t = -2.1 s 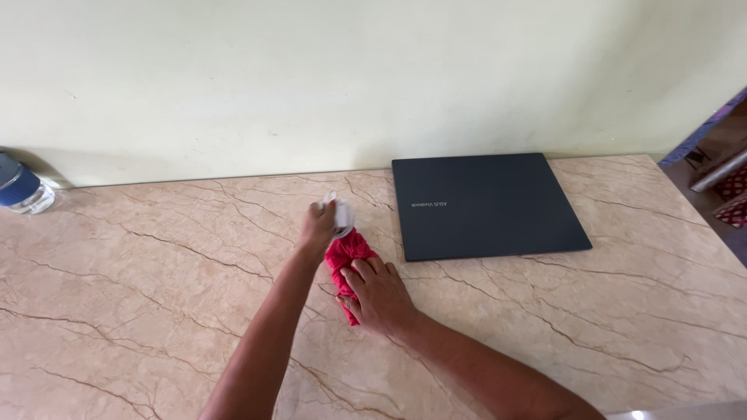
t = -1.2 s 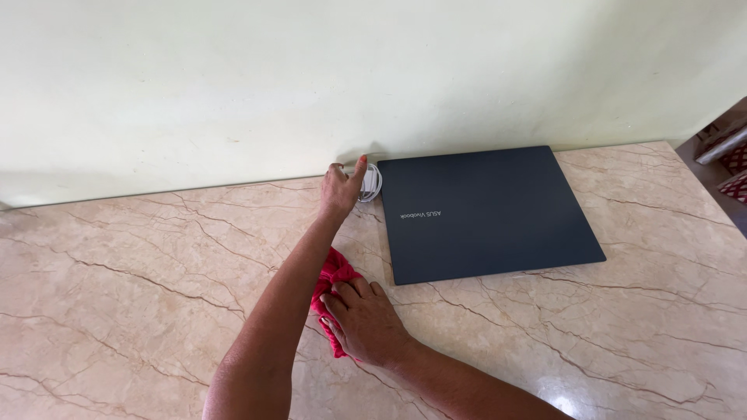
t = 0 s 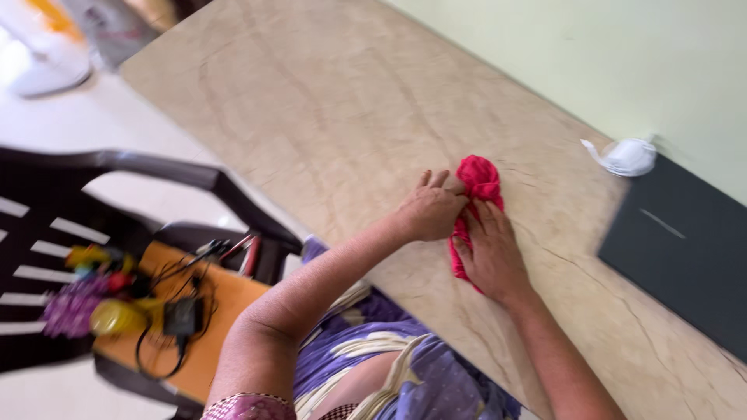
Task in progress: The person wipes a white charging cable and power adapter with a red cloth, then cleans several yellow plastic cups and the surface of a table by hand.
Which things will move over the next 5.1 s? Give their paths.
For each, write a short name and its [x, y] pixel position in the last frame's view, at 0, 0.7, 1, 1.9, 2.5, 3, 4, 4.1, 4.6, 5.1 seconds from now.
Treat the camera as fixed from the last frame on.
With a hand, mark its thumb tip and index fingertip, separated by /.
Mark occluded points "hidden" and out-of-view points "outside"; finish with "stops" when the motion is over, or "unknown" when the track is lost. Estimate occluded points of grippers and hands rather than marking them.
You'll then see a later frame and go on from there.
red cloth: [476, 198] [319, 232] [285, 345] [282, 284] [278, 284] [284, 285] [486, 234] [520, 225] [502, 193] [484, 187]
stack of yellow plastic cups: [118, 317] [118, 317] [118, 317] [83, 364] [81, 371] [52, 372] [422, 181] [437, 175] [468, 178] [465, 175]
left hand: [452, 218]/[462, 206] [313, 279]/[315, 258] [269, 311]/[269, 308] [118, 352]/[66, 365] [113, 357]/[83, 364] [91, 360]/[55, 359] [431, 220]/[426, 173] [444, 211]/[437, 155] [481, 201]/[470, 152] [485, 195]/[474, 151]
right hand: [456, 239]/[468, 209] [336, 290]/[319, 250] [311, 345]/[284, 342] [320, 284]/[276, 269] [315, 284]/[274, 267] [310, 282]/[275, 267] [495, 235]/[495, 202] [533, 225]/[542, 197] [508, 190]/[513, 160] [447, 211]/[481, 168]

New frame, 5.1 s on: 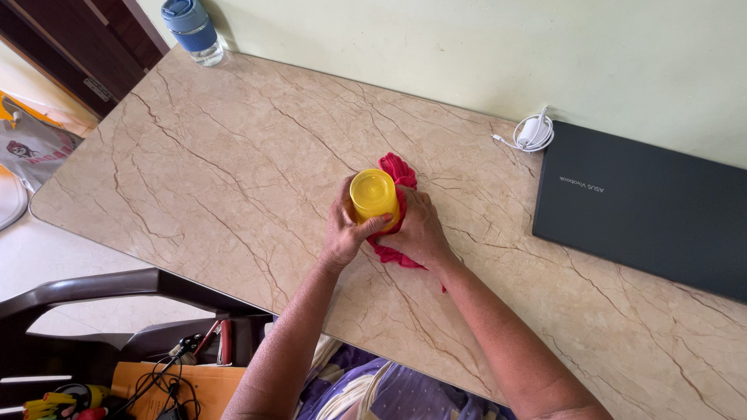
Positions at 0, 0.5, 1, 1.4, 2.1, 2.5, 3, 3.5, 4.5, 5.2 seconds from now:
red cloth: [399, 204] [388, 209] [384, 219] [400, 203] [366, 250] [377, 261] [431, 223] [420, 229] [456, 251] [509, 200]
stack of yellow plastic cups: [375, 201] [360, 199] [352, 199] [314, 192] [325, 195] [260, 186] [295, 186] [277, 185] stops
yellow plastic cup: hidden hidden hidden hidden hidden [339, 212] [393, 169] [376, 174] [356, 169] [344, 183]
yellow plastic cup: hidden hidden hidden hidden hidden hidden hidden hidden [429, 192] [422, 169]
left hand: [392, 216]/[373, 177] [375, 207]/[355, 175] [364, 197]/[346, 173] [293, 176]/[295, 167] [303, 173]/[304, 170] [241, 172]/[251, 172] [322, 180]/[270, 167] [386, 180]/[334, 152] [377, 184]/[346, 155] [409, 143]/[411, 141]
right hand: [374, 237]/[391, 188] [368, 244]/[381, 188] [366, 248]/[376, 198] [397, 195]/[401, 182] [359, 224]/[354, 230] [370, 236]/[372, 246] [432, 192]/[425, 191] [421, 200]/[414, 205] [450, 222]/[439, 211] [507, 182]/[511, 178]

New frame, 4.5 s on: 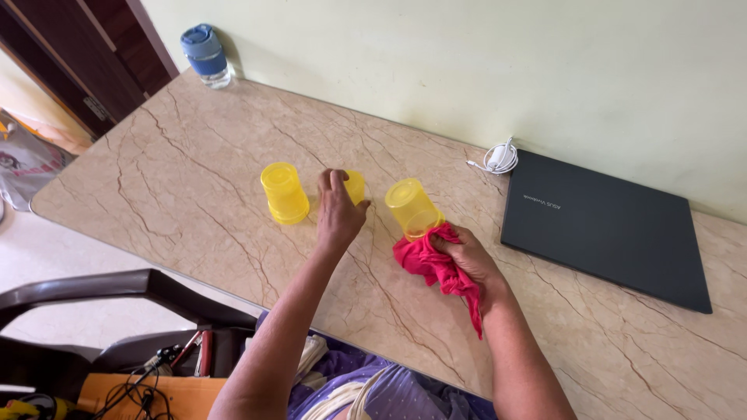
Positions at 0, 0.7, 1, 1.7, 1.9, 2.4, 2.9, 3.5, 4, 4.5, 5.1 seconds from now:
red cloth: [434, 260] [479, 219] [416, 221] [411, 232] [417, 219] [413, 221] [407, 233] [423, 238] [427, 234] [429, 237] [415, 229]
yellow plastic cup: [349, 189] [337, 199] stops
yellow plastic cup: [413, 208] [407, 192] [410, 188] [418, 197] [419, 199] [417, 201] [416, 201] [418, 198] [421, 192] [425, 191] [417, 204]
left hand: [368, 201]/[344, 173] [398, 168]/[399, 169] [406, 169]/[410, 175] [419, 178]/[415, 179] [422, 182]/[413, 180] [418, 184]/[410, 180] [416, 184]/[410, 180] [411, 183]/[409, 180] [413, 177]/[415, 176] [414, 177]/[417, 174] [414, 183]/[415, 181]
right hand: [430, 234]/[421, 226] [477, 203]/[481, 201] [409, 232]/[411, 198] [408, 236]/[409, 212] [416, 238]/[409, 200] [404, 237]/[403, 193] [404, 238]/[407, 195] [419, 213]/[416, 211] [425, 209]/[421, 213] [422, 210]/[420, 213] [408, 240]/[412, 204]

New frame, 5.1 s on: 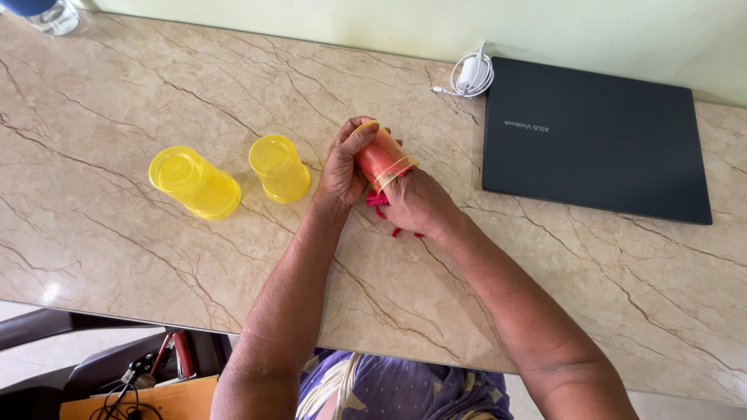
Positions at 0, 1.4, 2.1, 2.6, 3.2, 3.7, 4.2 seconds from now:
red cloth: [383, 187] [429, 182] [404, 126] [399, 125] [389, 115] [396, 119] [400, 120]
yellow plastic cup: [379, 156] [399, 141] [388, 150] [385, 150] [376, 145] stops
left hand: [371, 130]/[372, 124] [385, 135]/[397, 151] [380, 132]/[393, 140] [376, 128]/[387, 142] [371, 123]/[382, 138] [375, 127]/[383, 142] [377, 127]/[385, 141]
right hand: [377, 201]/[374, 157] [400, 179]/[400, 126] [395, 189]/[390, 120] [391, 189]/[387, 118] [391, 184]/[382, 115] [394, 187]/[390, 110] [393, 189]/[391, 111]

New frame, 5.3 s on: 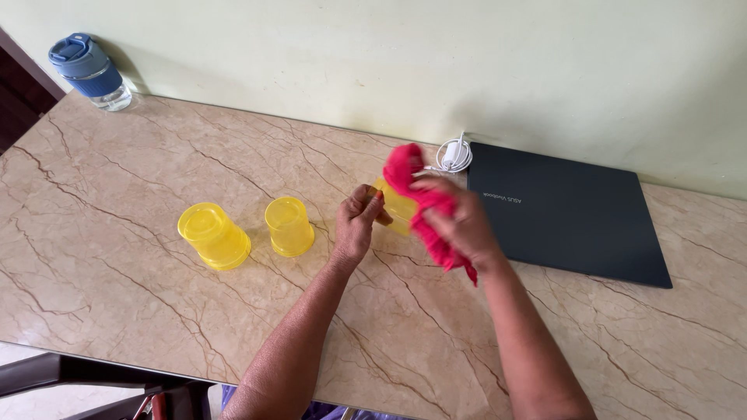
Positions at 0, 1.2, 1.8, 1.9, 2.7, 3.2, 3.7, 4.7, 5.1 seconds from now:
red cloth: [428, 208] [400, 256] [391, 257] [390, 257] [395, 269] [393, 261] [392, 251] [391, 255] [431, 228]
yellow plastic cup: [396, 207] [392, 203] [387, 216] [387, 216] [384, 215] [385, 215] [383, 213] [377, 207] [375, 209]
left hand: [380, 194]/[386, 199] [373, 192]/[382, 175] [377, 194]/[384, 189] [376, 193]/[383, 189] [375, 192]/[382, 190] [374, 189]/[381, 190] [373, 184]/[381, 190] [360, 190]/[374, 183] [365, 195]/[371, 187]
right hand: [422, 210]/[417, 186] [382, 240]/[376, 211] [382, 250]/[373, 223] [383, 249]/[371, 222] [376, 251]/[366, 228] [382, 245]/[371, 224] [387, 240]/[374, 219] [369, 250]/[372, 206] [492, 179]/[502, 152]

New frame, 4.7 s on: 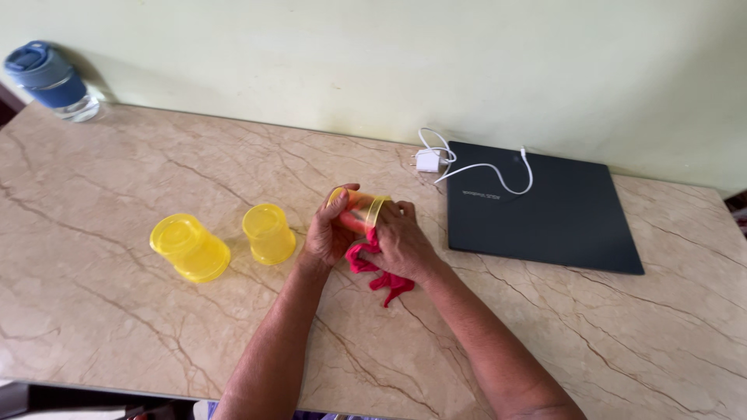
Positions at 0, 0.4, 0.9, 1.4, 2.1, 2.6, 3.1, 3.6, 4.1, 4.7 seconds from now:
white charger with cable: [431, 161] [431, 161] [422, 169] [405, 169] [418, 165] [425, 165] stops
red cloth: [372, 259] [412, 230] [412, 248] [414, 254] [415, 254] [415, 249] [411, 235] [414, 228] [408, 231] [401, 257]
yellow plastic cup: [357, 211] [355, 213] [362, 227] [366, 231] [367, 233] [364, 230] [355, 219] [364, 231] [365, 227] [364, 237]
left hand: [340, 195]/[353, 188] [345, 200]/[350, 192] [356, 211]/[366, 199] [359, 215]/[368, 204] [360, 216]/[369, 204] [357, 214]/[367, 204] [341, 201]/[353, 192] [364, 211]/[367, 202] [352, 203]/[359, 196] [348, 214]/[375, 203]
right hand: [350, 256]/[352, 211] [468, 180]/[477, 154] [442, 215]/[433, 185] [406, 181]/[416, 152] [422, 177]/[422, 154] [456, 146]/[461, 139] [358, 269]/[361, 232] [345, 259]/[344, 235] [347, 250]/[345, 229] [385, 234]/[377, 224]

